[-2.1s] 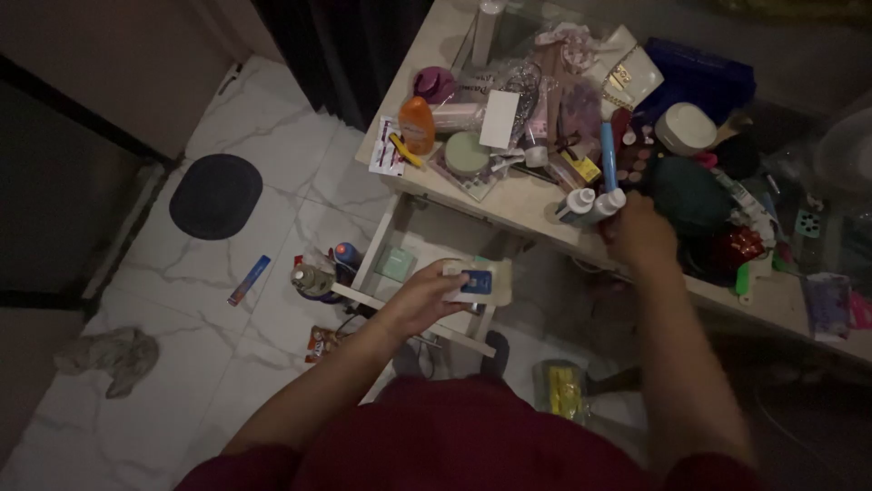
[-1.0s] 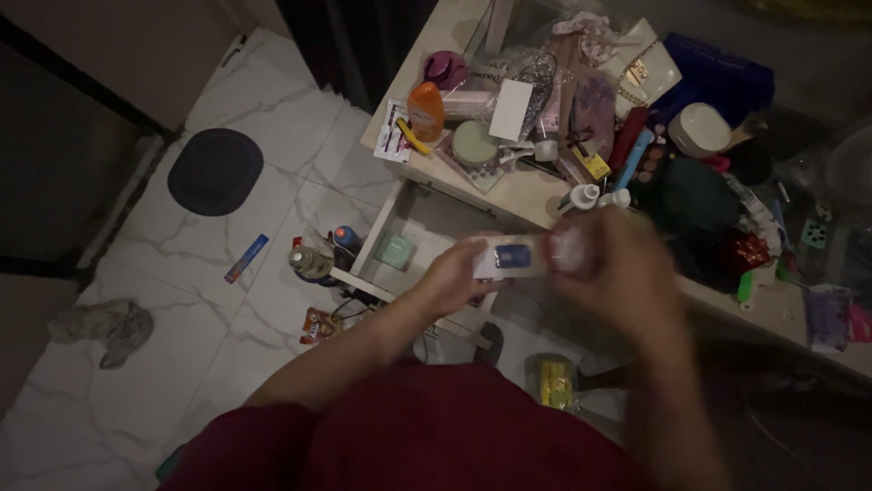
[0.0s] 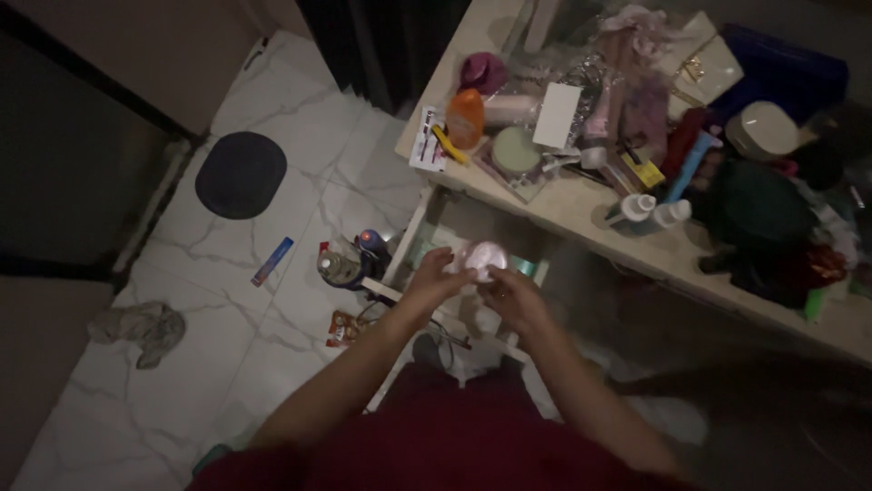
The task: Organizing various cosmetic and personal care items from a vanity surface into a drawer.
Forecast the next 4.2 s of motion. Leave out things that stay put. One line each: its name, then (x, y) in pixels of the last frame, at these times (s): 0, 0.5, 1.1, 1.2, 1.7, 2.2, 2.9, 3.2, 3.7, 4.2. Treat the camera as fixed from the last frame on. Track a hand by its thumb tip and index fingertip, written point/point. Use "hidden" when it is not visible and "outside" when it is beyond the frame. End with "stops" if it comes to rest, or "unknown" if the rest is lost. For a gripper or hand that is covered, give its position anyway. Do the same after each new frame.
round pink compact: (485, 259) (508, 242) (512, 236) (511, 232) (504, 235) (507, 232) (509, 226) hidden hidden hidden
left hand: (469, 270)/(449, 251) (432, 284)/(436, 274) (439, 287)/(437, 266) (436, 289)/(434, 269) (442, 303)/(437, 296) (448, 305)/(443, 300) (454, 304)/(448, 300) (455, 304)/(449, 300) (455, 306)/(450, 303) (462, 302)/(454, 298)
right hand: (496, 269)/(494, 272) (509, 226)/(509, 220) (500, 258)/(505, 251) (490, 268)/(500, 251) (482, 265)/(495, 257) (480, 264)/(491, 251) (490, 241)/(507, 218) (492, 251)/(519, 231) (496, 244)/(511, 227) (504, 246)/(495, 228)

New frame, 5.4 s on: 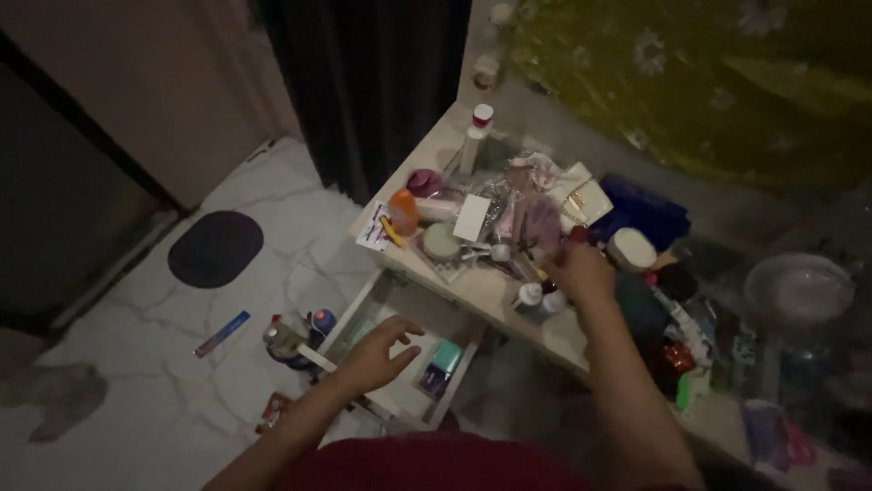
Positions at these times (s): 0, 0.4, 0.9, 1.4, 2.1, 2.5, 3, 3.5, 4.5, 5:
yellow and pink box: (537, 269) (535, 260) (539, 268) (498, 260) (414, 308) (379, 331) (405, 334) (396, 357) (368, 333) (355, 327)
left hand: (417, 349)/(418, 331) (455, 343)/(453, 327) (442, 340)/(444, 325) (471, 295)/(482, 288) (405, 302)/(412, 308) (373, 317)/(386, 320) (332, 329)/(338, 334) (292, 362)/(304, 361) stops
right hand: (544, 266)/(555, 263) (533, 282)/(546, 256) (540, 269)/(553, 257) (504, 271)/(522, 255) (414, 287)/(419, 256) (375, 325)/(377, 308) (412, 330)/(416, 318) (398, 353)/(398, 341) (369, 325)/(377, 310) (355, 336)/(367, 303)

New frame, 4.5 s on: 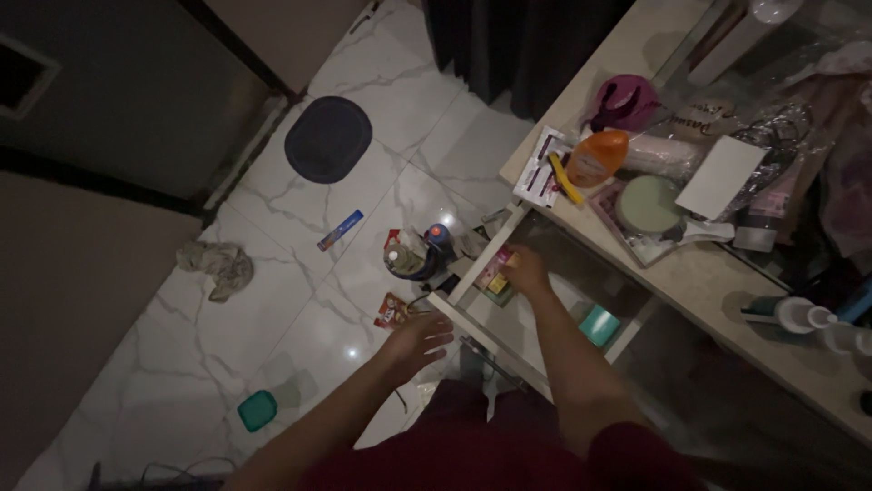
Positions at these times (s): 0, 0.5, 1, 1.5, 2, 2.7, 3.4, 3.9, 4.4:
yellow and pink box: (497, 274) (493, 282) (477, 298) (488, 316) (477, 319) (483, 323) (511, 321) stops
flat white box: (719, 177) (719, 177) (719, 177) (719, 177) (719, 177) (719, 177) (719, 177) (719, 177) (689, 303)
pink cosmetic tube: (768, 202) (768, 202) (768, 202) (768, 202) (768, 202) (768, 202) (768, 202) (799, 203) outside
left hand: (433, 315)/(444, 319) (434, 319)/(445, 319) (433, 320)/(444, 320) (442, 309)/(454, 311) (454, 312)/(463, 315) (458, 318)/(466, 321) (512, 290)/(521, 291) (558, 279)/(575, 287) (643, 289)/(658, 294)
right hand: (499, 265)/(507, 247) (490, 288)/(506, 252) (487, 303)/(490, 274) (502, 311)/(508, 312) (487, 335)/(502, 311) (486, 340)/(493, 309) (584, 345)/(574, 316) (745, 237)/(817, 186) (847, 207)/outside

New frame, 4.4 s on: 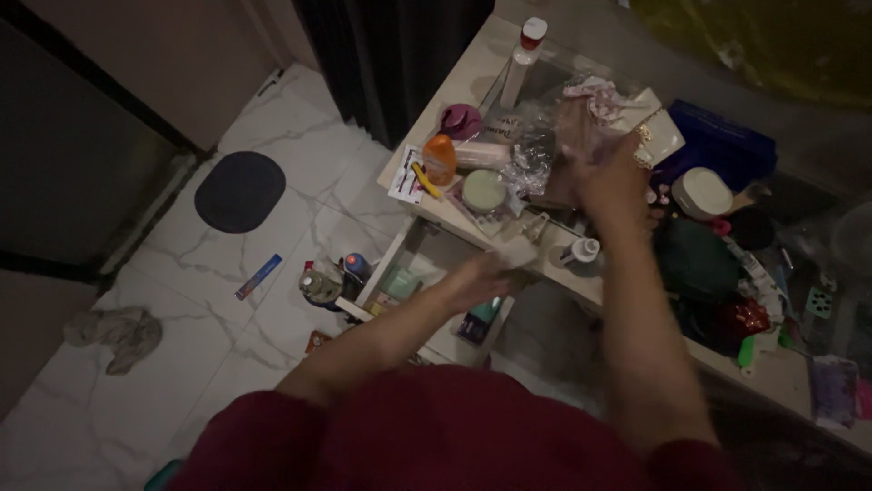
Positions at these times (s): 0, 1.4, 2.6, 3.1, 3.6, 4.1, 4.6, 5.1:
flat white box: (515, 254) (375, 283) (362, 292) (390, 286) (447, 290) (402, 280) (408, 284) (486, 275)
pink cosmetic tube: (589, 164) (472, 289) (471, 284) stops
left hand: (494, 256)/(509, 262) (371, 289)/(385, 278) (352, 302)/(361, 296) (382, 295)/(393, 284) (396, 292)/(398, 285) (339, 310)/(344, 307) (343, 311)/(348, 307) (366, 299)/(372, 295)
right hand: (569, 157)/(625, 138) (454, 300)/(460, 295) (451, 304)/(461, 278) (428, 275)/(422, 282) (454, 298)/(457, 289) (415, 288)/(409, 274) (425, 288)/(422, 276) (498, 278)/(496, 271)

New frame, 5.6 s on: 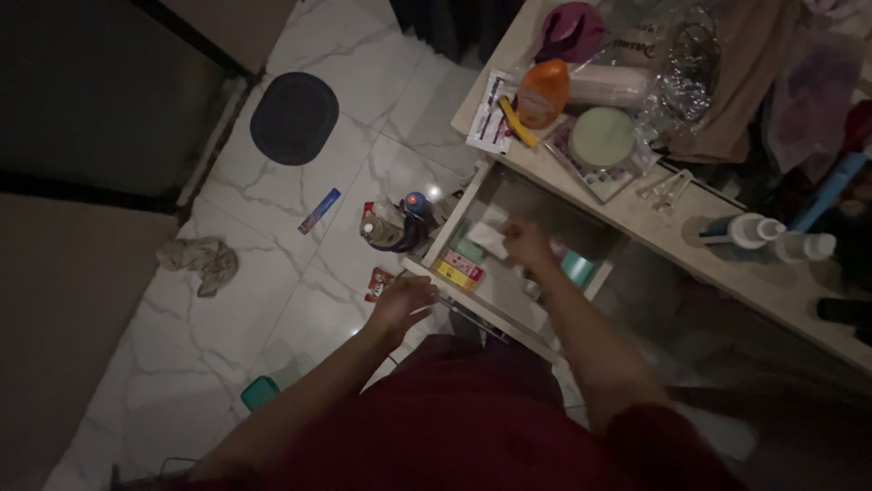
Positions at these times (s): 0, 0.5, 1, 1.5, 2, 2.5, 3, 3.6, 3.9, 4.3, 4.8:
flat white box: (488, 240) (470, 251) (458, 245) stops
round pale green jar: (602, 136) (602, 136) (602, 136) (598, 142) outside outside outside (553, 280) (482, 318) (480, 268) (477, 207)
left hand: (420, 285)/(425, 281) (412, 296)/(419, 287) (437, 268)/(446, 260) (454, 266)/(460, 256) (502, 250)/(510, 240) (540, 254)/(549, 247) (544, 258)/(547, 247) (557, 281)/(561, 272) (489, 322)/(482, 294) (458, 293)/(435, 267) (393, 308)/(394, 294)
right hand: (507, 241)/(501, 231) (485, 252)/(479, 245) (560, 167)/(637, 142) (566, 154)/(643, 137) outside outside outside (545, 315)/(569, 248) (475, 354)/(474, 289) (466, 287)/(480, 244) (456, 221)/(477, 210)

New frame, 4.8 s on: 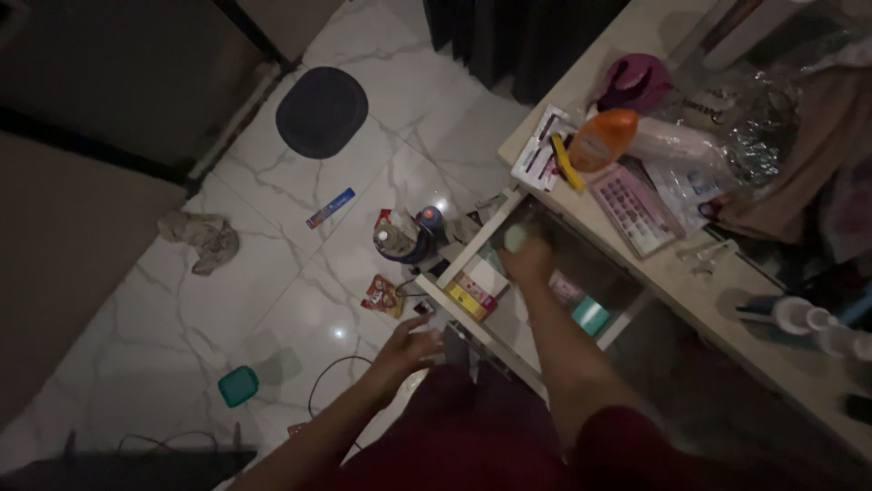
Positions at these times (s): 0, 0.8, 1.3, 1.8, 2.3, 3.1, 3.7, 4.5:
pink cosmetic tube: (565, 291) (565, 291) (565, 291) (565, 291) hidden hidden (570, 277) (487, 306)
flat pink press-on nail pack: (634, 209) (634, 209) (633, 208) (641, 232) (543, 314) stops
left hand: (432, 336)/(429, 319) (441, 338)/(440, 321) (485, 329)/(485, 311) (474, 328)/(473, 310) (441, 324)/(442, 307) (423, 324)/(421, 310) (425, 326)/(425, 315) (488, 333)/(489, 321)
right hand: (497, 251)/(519, 242) (507, 256)/(530, 245) (633, 249)/(672, 222) (628, 264)/(680, 224) (533, 321)/(563, 301) (559, 278)/(571, 271) (571, 281)/(576, 280) (514, 274)/(511, 266)

